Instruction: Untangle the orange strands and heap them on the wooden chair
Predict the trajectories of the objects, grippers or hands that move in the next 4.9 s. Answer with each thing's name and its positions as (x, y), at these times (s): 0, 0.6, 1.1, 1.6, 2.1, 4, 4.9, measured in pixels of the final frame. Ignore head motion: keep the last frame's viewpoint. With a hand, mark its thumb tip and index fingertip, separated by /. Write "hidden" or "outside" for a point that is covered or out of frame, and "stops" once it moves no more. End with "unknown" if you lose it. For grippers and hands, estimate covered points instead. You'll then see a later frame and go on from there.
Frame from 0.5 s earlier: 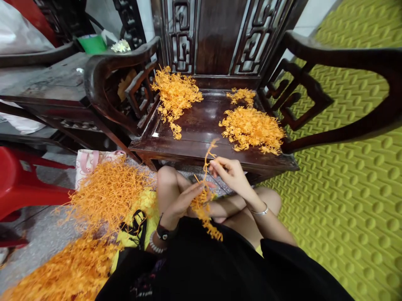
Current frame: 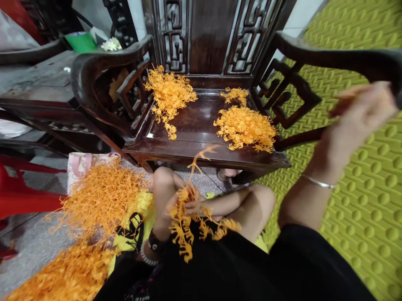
tangled bunch of orange strands: (197, 197) (193, 187) (188, 182) (190, 188) (186, 186) (225, 221) (230, 249)
right hand: (375, 86)/(329, 97) (260, 114)/(266, 105) (193, 194)/(193, 185) (201, 190)/(209, 196) (206, 187)/(209, 198) (229, 221)/(227, 187) outside/(362, 233)

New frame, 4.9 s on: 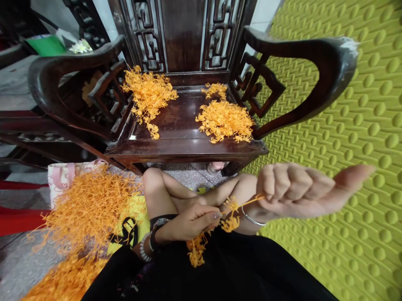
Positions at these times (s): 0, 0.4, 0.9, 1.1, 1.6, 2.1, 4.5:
tangled bunch of orange strands: (206, 234) (201, 223) (197, 221) (201, 218) (181, 195) (176, 191) (167, 218)
left hand: (218, 214)/(206, 228) (213, 203)/(201, 219) (207, 208)/(195, 220) (197, 209)/(185, 222) (176, 173)/(177, 190) (173, 163)/(176, 173) (164, 186)/(155, 203)
right hand: (370, 166)/(310, 199) (329, 153)/(274, 178) unknown

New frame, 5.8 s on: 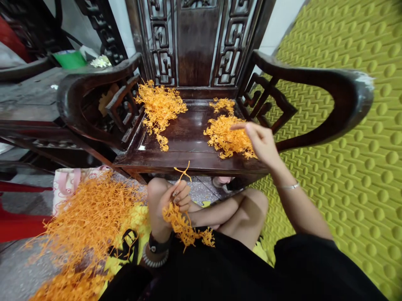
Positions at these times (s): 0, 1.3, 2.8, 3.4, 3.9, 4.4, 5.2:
tangled bunch of orange strands: (183, 226) (197, 213) (211, 197) (199, 198) (200, 200) (205, 226) (218, 245)
right hand: (244, 127)/(232, 130) (224, 185)/(216, 189) (219, 184)/(219, 196) (215, 179)/(217, 183) (209, 208)/(219, 179) (213, 198)/(218, 202) (244, 193)/(240, 206)

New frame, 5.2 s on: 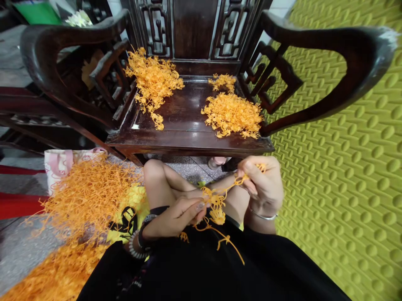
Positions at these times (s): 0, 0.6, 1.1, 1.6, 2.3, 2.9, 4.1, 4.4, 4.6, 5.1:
tangled bunch of orange strands: (215, 211) (218, 207) (220, 213) (209, 200) (210, 191) (196, 191) (188, 186) (186, 187) (189, 190) (195, 207)
left hand: (204, 203)/(197, 221) (203, 201)/(195, 220) (205, 204)/(196, 224) (189, 191)/(186, 212) (200, 187)/(195, 202) (187, 183)/(186, 201) (184, 163)/(205, 163) unknown
right hand: (244, 162)/(239, 175) (288, 142)/(263, 179) unknown

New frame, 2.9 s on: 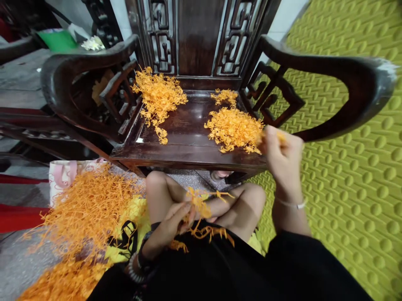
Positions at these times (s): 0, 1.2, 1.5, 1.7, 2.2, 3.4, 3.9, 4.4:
tangled bunch of orange strands: (200, 213) (191, 209) (189, 210) (192, 213) (198, 233) (206, 275) (200, 274) (174, 249)
left hand: (191, 204)/(189, 223) (188, 185)/(209, 182) unknown

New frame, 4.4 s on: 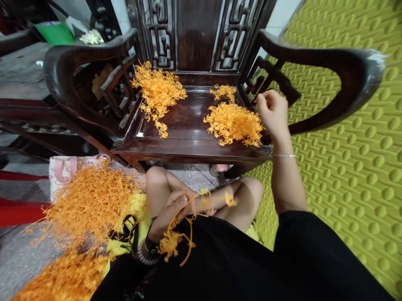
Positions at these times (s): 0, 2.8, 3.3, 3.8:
tangled bunch of orange strands: (177, 232) (175, 221) (181, 253) (165, 208)
right hand: (259, 99)/(258, 105) (214, 188)/(236, 201) (306, 174)/(301, 185) (251, 114)/(250, 113)

